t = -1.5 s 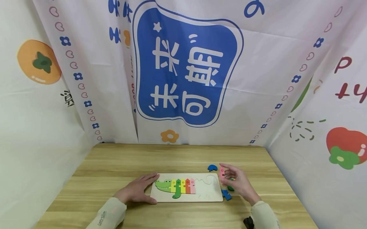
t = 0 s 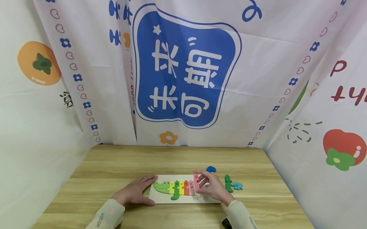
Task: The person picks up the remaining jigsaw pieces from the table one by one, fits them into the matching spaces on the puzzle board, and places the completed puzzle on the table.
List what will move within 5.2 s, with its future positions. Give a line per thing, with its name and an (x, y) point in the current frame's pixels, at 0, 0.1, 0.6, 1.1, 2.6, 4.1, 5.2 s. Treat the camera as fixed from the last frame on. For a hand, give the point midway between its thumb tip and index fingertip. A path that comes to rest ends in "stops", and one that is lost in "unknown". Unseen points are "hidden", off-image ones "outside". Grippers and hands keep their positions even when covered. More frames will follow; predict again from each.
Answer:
right hand: (190, 181) (189, 181) (189, 185) (189, 187) (192, 187) (209, 187) (221, 180)

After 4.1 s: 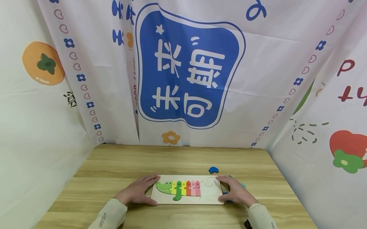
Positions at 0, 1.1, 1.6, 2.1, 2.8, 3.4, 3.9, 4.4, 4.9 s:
dark green leg jigsaw piece: hidden (230, 181) (229, 178) (227, 178) (220, 181) (210, 186) (203, 190) stops
right hand: (212, 187) (224, 180) (223, 171) (220, 170) (212, 172) (202, 178) (195, 184) stops

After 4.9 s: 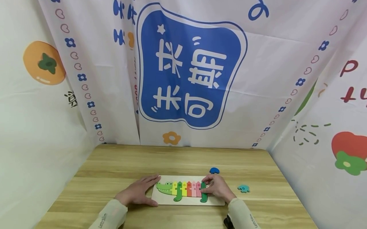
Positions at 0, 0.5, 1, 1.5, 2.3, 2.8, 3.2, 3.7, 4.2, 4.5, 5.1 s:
blue body jigsaw piece: (228, 199) (228, 199) (228, 199) (228, 199) (228, 199) (228, 197) (229, 194) (220, 186) (215, 183) (210, 185) (210, 189)
right hand: (196, 186) (196, 185) (206, 188) (210, 191) (220, 195) (220, 198) (220, 194) (213, 186) (207, 183) (203, 185) (201, 190)

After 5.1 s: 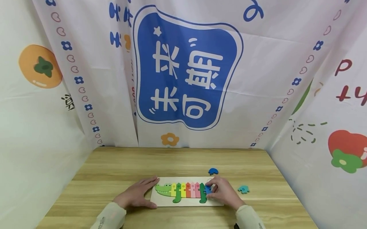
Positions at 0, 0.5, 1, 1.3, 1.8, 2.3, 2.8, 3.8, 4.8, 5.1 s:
teal jigsaw piece: (244, 190) (244, 190) (244, 190) (244, 190) (244, 190) (244, 190) (243, 190) (242, 185) (225, 181) (218, 187)
right hand: (200, 191) (200, 192) (201, 193) (203, 192) (208, 190) (209, 192) (230, 189) (232, 186) (219, 180) (212, 185)

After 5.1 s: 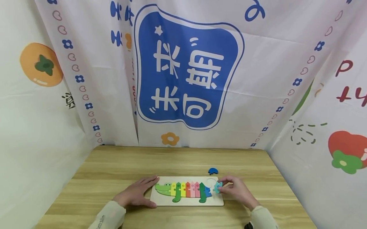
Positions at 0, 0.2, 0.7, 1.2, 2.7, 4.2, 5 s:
blue curved tail-tip jigsaw piece: (213, 170) (213, 170) (213, 170) (213, 170) (212, 172) (220, 161) (217, 161)
right hand: (212, 185) (210, 186) (208, 186) (208, 188) (205, 172) (213, 159) (211, 160)

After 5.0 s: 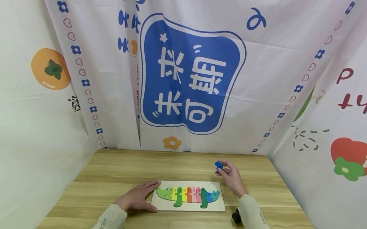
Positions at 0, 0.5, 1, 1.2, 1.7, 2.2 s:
blue curved tail-tip jigsaw piece: (219, 165) (215, 167) (213, 174) (212, 182) (213, 185) (213, 186)
right hand: (213, 164) (209, 167) (208, 173) (207, 179) (207, 183) (207, 184)

